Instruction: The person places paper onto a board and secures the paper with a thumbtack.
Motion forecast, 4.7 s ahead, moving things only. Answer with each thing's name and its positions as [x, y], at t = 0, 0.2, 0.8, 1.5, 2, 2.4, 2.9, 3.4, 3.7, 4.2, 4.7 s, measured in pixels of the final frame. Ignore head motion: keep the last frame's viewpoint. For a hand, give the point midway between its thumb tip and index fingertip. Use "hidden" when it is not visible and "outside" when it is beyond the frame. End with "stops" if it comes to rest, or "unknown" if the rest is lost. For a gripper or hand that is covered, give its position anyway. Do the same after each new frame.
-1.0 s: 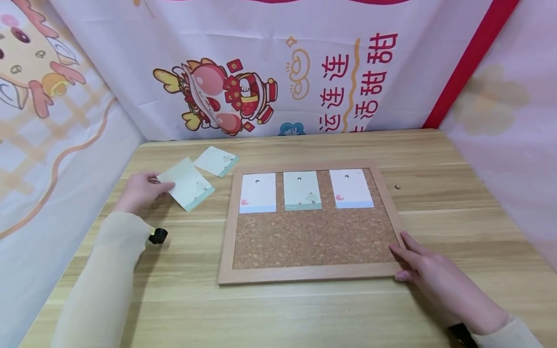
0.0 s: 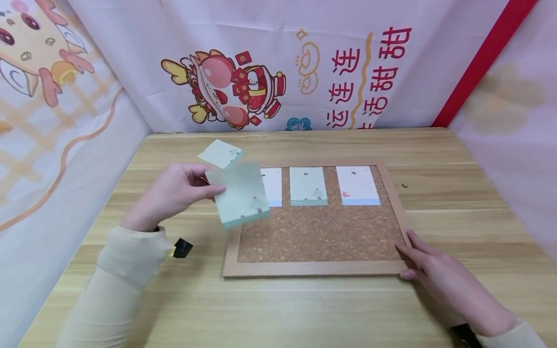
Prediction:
pale green note paper: [239, 194] [249, 206] [268, 233] [267, 231] [266, 232] stops
left hand: [220, 190] [228, 202] [244, 225] [248, 222] [249, 224] [248, 225] [248, 226] [252, 219] [251, 223] [249, 233] [249, 235]
right hand: [393, 256] [393, 257] [393, 256] [393, 256] [393, 256] [393, 256] [393, 255] [392, 255] [392, 256] [393, 256] [416, 199]

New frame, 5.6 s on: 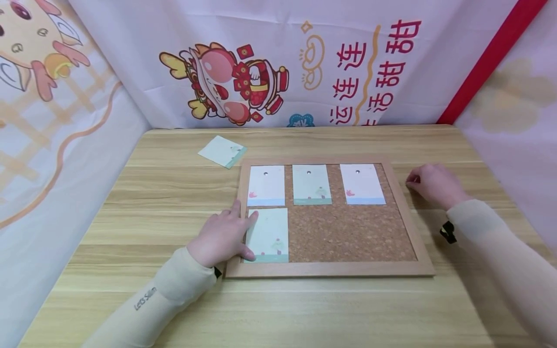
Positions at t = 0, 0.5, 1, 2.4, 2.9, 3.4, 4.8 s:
small metal thumbtack: [407, 184] [412, 180] [394, 176] [327, 245] [322, 228] [288, 206] [267, 217]
right hand: [403, 184] [407, 181] [390, 179] [328, 254] [320, 233] [284, 209] [263, 215]

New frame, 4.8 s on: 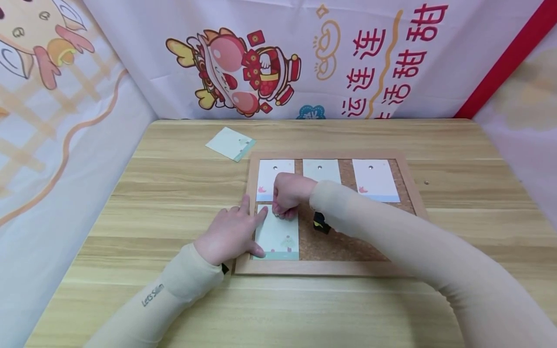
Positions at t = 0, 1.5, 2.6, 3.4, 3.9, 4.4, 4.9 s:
right hand: [273, 211] [273, 211] [275, 206] [281, 204] [343, 177] [396, 220] [412, 257]

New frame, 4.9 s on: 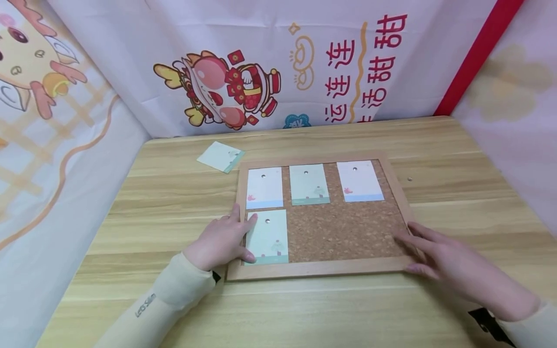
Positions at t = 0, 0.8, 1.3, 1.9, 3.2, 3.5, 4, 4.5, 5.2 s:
pale green note paper: [220, 157] [220, 157] [220, 157] [223, 158] [216, 141] [223, 135] [263, 161] [300, 210] [319, 228]
left hand: [252, 236] [252, 236] [234, 194] [201, 156] [195, 138] [199, 128] [239, 149] [279, 191] [301, 207]
right hand: [394, 249] [401, 254] [411, 257] stops

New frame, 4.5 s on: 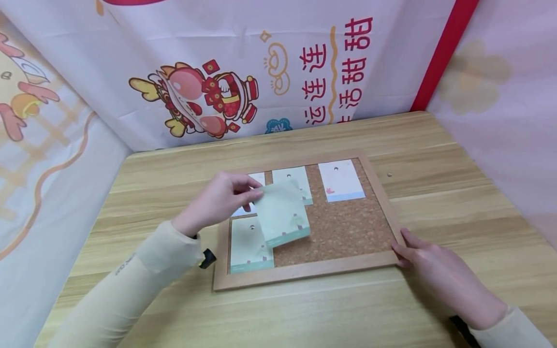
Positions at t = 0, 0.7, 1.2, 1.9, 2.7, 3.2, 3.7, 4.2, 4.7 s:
pale green note paper: [282, 213] [302, 230] [304, 233] stops
left hand: [259, 196] [283, 210] [285, 214] [285, 212] [286, 214] [285, 219] [289, 215] [289, 230] [289, 234]
right hand: [392, 252] [392, 252] [392, 251] [392, 251] [394, 250] [393, 250] [393, 250] [391, 251] [407, 223]

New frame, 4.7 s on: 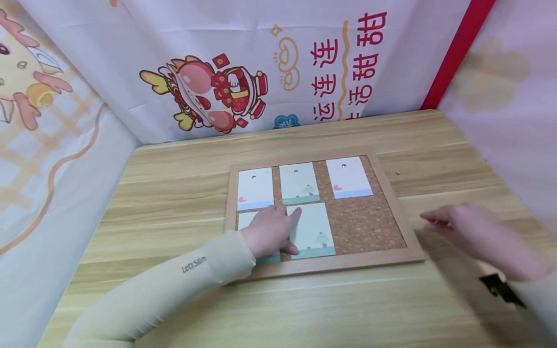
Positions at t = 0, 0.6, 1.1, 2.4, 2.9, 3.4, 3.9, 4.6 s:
small metal thumbtack: [398, 173] [395, 171] [396, 172] [396, 163] [366, 163] [322, 189] [305, 228] [307, 239]
right hand: [415, 222] [391, 173] [392, 173] [391, 165] [362, 167] [320, 192] [308, 236] [313, 252]

